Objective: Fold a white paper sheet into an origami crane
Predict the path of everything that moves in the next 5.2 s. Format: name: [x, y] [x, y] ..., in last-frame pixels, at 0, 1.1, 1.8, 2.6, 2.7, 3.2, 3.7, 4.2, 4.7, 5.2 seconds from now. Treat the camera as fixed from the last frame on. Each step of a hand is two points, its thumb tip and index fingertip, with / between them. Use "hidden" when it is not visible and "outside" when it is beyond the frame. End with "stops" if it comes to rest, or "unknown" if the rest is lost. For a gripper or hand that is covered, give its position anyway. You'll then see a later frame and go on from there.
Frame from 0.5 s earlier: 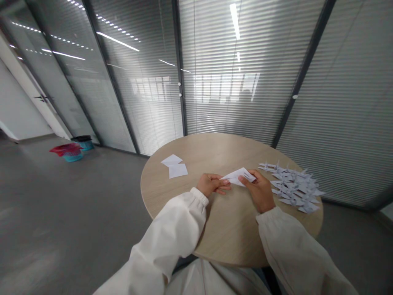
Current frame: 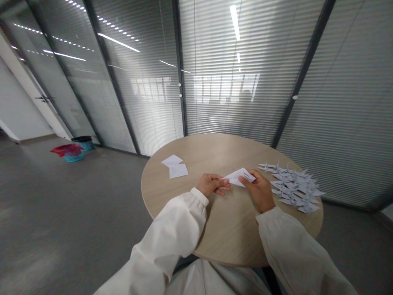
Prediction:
left hand: [231, 181]/[229, 183] [234, 184]/[233, 184] [230, 178]/[229, 181] [234, 187]/[234, 190] [233, 186]/[234, 188] [234, 187]/[235, 190] [237, 192]/[235, 192] [237, 192]/[236, 195] [237, 194]/[238, 195] [236, 203]/[240, 196]
right hand: [241, 177]/[241, 174] [240, 178]/[240, 174] [243, 176]/[243, 174] [240, 177]/[247, 165] [239, 177]/[245, 169] [238, 178]/[241, 178] stops

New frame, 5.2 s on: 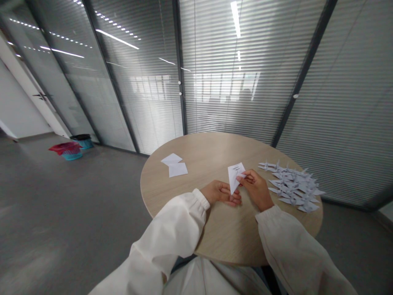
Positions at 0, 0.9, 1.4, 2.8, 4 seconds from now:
white paper sheet with printed text: [235, 175] [233, 177] [231, 178] [229, 178] [227, 179]
left hand: [236, 201]/[239, 195] [239, 197]/[238, 198] [239, 193]/[237, 196] [236, 190]/[235, 191] [237, 188]/[234, 189]

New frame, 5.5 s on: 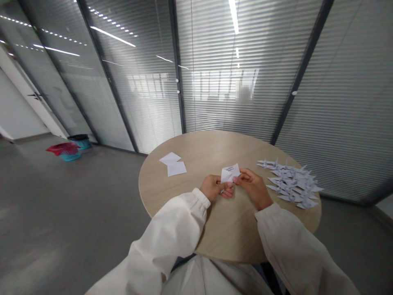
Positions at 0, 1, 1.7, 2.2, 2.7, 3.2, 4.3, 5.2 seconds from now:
left hand: [236, 185]/[232, 188] [236, 183]/[231, 190] [236, 186]/[233, 189] [237, 183]/[231, 190] [237, 185]/[232, 190] [235, 183]/[228, 173] [227, 175]/[220, 164] [228, 182]/[226, 169]
right hand: [234, 178]/[235, 172] [233, 179]/[236, 170] [234, 178]/[240, 169] [235, 177]/[240, 169] [240, 172]/[242, 171] [239, 173]/[240, 174] [241, 176]/[232, 169] [234, 180]/[236, 178]

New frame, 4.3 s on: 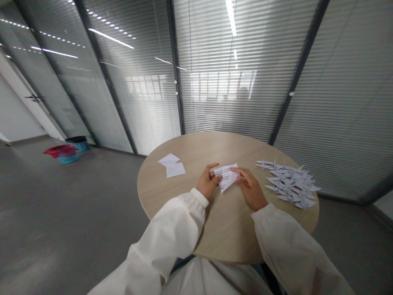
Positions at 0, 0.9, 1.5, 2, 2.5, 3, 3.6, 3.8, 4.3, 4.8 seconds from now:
white paper sheet with printed text: [227, 176] [227, 179] [227, 176] [227, 181] [229, 185] stops
left hand: [226, 177]/[219, 166] [227, 183]/[224, 171] [226, 179]/[221, 168] [225, 186]/[223, 173] [227, 178]/[226, 186] [227, 176]/[227, 185] [220, 169]/[225, 182] [222, 170]/[227, 180] [219, 169]/[227, 179] [224, 174]/[227, 180]
right hand: [239, 177]/[231, 171] [232, 182]/[235, 180] [237, 178]/[239, 168] [236, 178]/[233, 175] [234, 179]/[233, 174] [234, 180]/[231, 180] [230, 183]/[227, 178] [231, 182]/[229, 177] stops

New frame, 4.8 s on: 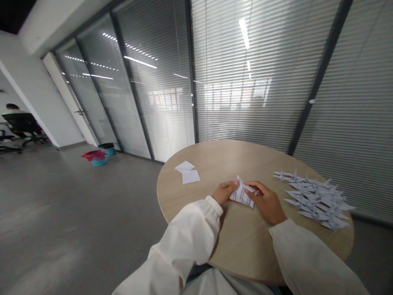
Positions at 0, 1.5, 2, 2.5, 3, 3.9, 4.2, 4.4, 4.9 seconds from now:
white paper sheet with printed text: [243, 193] [242, 181] [245, 183] [242, 181] [241, 186] [246, 190] [245, 186] [245, 188] [246, 195]
left hand: [239, 183]/[242, 189] [237, 181]/[232, 181] [241, 186]/[239, 186] [240, 186]/[237, 186] [240, 185]/[237, 184] [245, 188]/[242, 184] [244, 186]/[241, 182] [245, 187]/[240, 183] [245, 190]/[240, 181]

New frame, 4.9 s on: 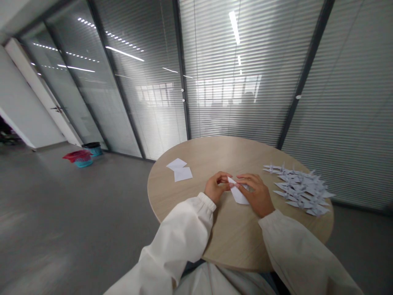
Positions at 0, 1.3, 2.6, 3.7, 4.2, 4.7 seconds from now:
white paper sheet with printed text: [238, 191] [239, 182] [233, 178] [237, 176] [237, 178] [239, 179]
left hand: [237, 186]/[232, 178] [234, 180]/[234, 179] [230, 176]/[226, 172] [230, 179]/[233, 175] [234, 181]/[234, 174] [236, 183]/[237, 176]

